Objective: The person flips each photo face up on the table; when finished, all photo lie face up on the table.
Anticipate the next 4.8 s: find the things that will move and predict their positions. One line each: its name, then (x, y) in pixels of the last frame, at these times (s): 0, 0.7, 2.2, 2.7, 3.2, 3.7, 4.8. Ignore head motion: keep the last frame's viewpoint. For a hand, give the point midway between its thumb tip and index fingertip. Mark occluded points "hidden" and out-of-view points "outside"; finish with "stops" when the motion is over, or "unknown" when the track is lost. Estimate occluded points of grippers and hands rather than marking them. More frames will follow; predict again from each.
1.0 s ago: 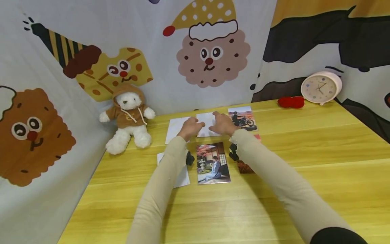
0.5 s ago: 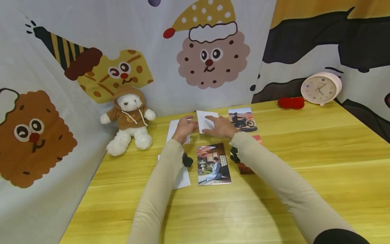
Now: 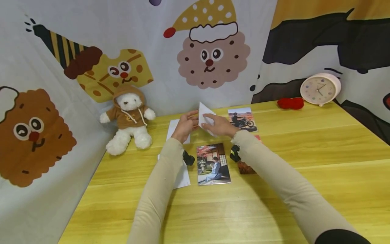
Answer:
left hand: (200, 115) (209, 117) (199, 128) (199, 130) (193, 129) (164, 150) (155, 164)
right hand: (203, 118) (211, 111) (216, 124) (216, 127) (215, 128) (200, 139) (180, 170)

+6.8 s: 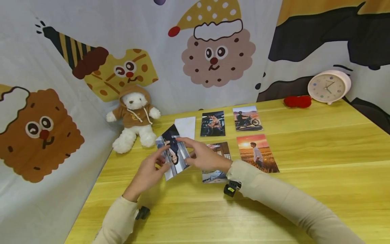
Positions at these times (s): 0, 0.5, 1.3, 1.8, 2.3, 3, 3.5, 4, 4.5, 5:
photo of a woman in a suit: (174, 152) (176, 152) (177, 165) (179, 160) (170, 145) (173, 144) (171, 157) (174, 166) (177, 168) (178, 167)
left hand: (171, 155) (164, 154) (166, 155) (169, 160) (163, 150) (159, 152) (162, 157) (165, 165) (170, 168) (171, 167)
right hand: (180, 149) (184, 146) (188, 154) (187, 139) (185, 138) (183, 137) (181, 148) (183, 158) (187, 170) (190, 172)

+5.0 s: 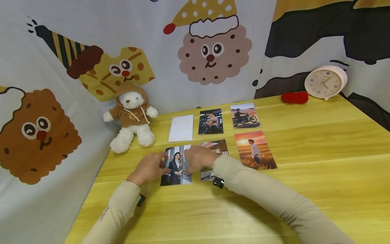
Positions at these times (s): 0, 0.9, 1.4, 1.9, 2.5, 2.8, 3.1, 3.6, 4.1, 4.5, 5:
photo with green foliage: (181, 128) (181, 128) (181, 127) (181, 126) (182, 118) (182, 116) (180, 116) (180, 117) (178, 119) (182, 123) (183, 125)
left hand: (169, 166) (167, 149) (170, 132) (169, 128) (175, 118) (176, 116) (178, 114) (176, 119) (170, 119) (171, 126) (172, 130)
right hand: (188, 170) (183, 149) (183, 131) (180, 128) (178, 120) (178, 116) (179, 112) (184, 112) (184, 121) (185, 127) (186, 130)

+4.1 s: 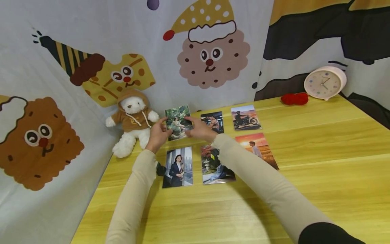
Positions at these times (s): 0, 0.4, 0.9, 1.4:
left hand: (171, 123) (172, 130) (174, 133) unknown
right hand: (185, 124) (186, 130) (187, 133) unknown

